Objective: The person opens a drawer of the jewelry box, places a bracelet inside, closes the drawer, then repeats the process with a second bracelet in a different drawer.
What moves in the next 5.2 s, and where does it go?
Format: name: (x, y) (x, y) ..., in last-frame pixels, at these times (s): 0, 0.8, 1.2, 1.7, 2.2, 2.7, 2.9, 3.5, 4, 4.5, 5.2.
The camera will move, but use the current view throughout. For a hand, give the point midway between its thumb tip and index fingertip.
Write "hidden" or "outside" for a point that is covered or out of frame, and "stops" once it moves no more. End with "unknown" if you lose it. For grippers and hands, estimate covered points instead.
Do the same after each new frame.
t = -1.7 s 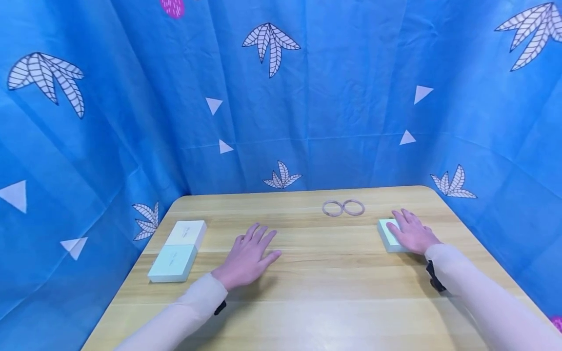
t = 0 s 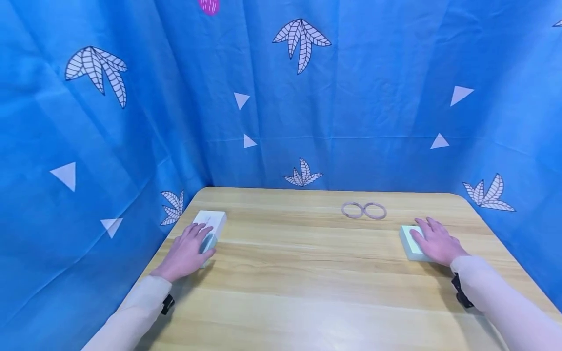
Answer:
left hand: (209, 239) (202, 245) (201, 246) (201, 248) (198, 255) stops

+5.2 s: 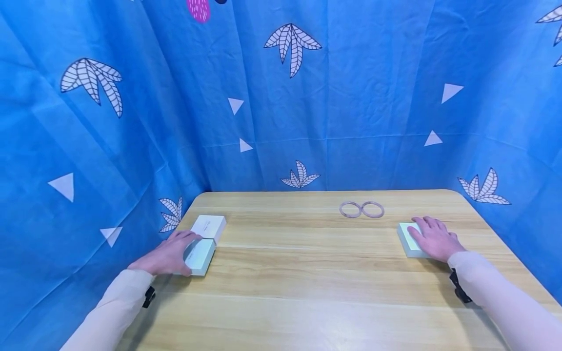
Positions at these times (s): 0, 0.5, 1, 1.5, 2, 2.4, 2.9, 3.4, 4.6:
light blue jewelry box with drawer: (196, 256) (202, 249) (218, 240) (235, 236) (254, 232) (265, 232) (278, 230) (290, 226) (310, 231)
left hand: (194, 257) (201, 248) (217, 240) (235, 235) (255, 231) (266, 230) (280, 229) (290, 226) (312, 231)

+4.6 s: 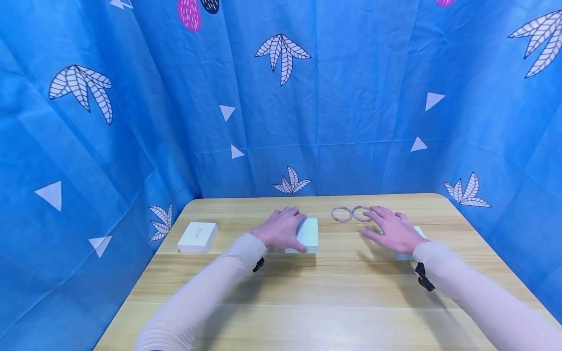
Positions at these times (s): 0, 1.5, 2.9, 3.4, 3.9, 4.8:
light blue jewelry box with drawer: (302, 235) (322, 237) (321, 245) stops
left hand: (304, 235) (323, 239) (319, 239) (314, 237) (310, 240) (307, 241)
right hand: (360, 222) (327, 235) (326, 245) (325, 243) (326, 237) (319, 248)

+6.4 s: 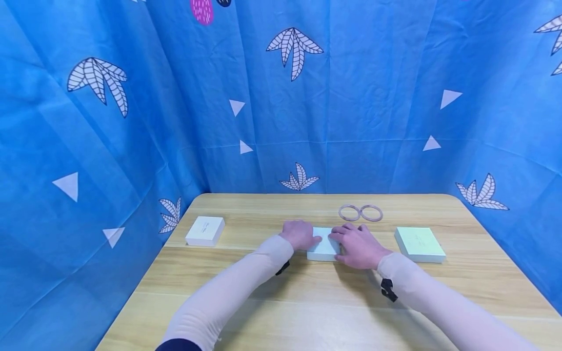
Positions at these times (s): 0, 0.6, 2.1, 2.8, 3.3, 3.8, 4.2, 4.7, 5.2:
left hand: (311, 242) (307, 240) (307, 239) (304, 239) (304, 239) (304, 238) (308, 225) (315, 221) (315, 220)

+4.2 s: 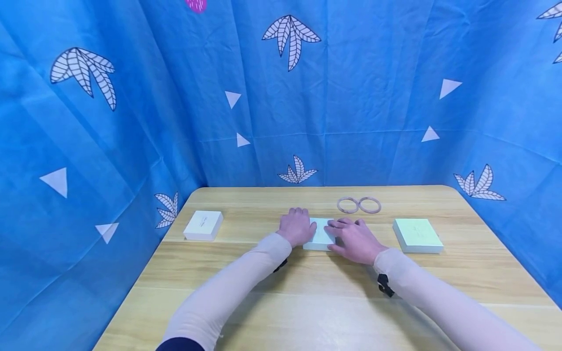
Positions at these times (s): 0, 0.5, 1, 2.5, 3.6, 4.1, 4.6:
right hand: (323, 239) (323, 238) (323, 238) (332, 235) stops

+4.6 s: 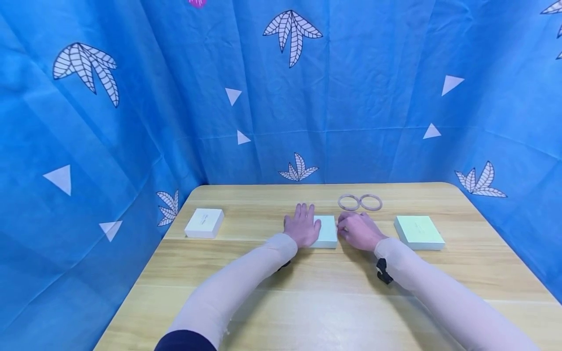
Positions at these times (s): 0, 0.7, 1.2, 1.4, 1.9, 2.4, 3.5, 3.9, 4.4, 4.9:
right hand: (336, 234) (336, 233) (341, 233) (346, 232) (354, 233) (359, 232) (355, 216) (350, 208) (343, 203) (340, 204)

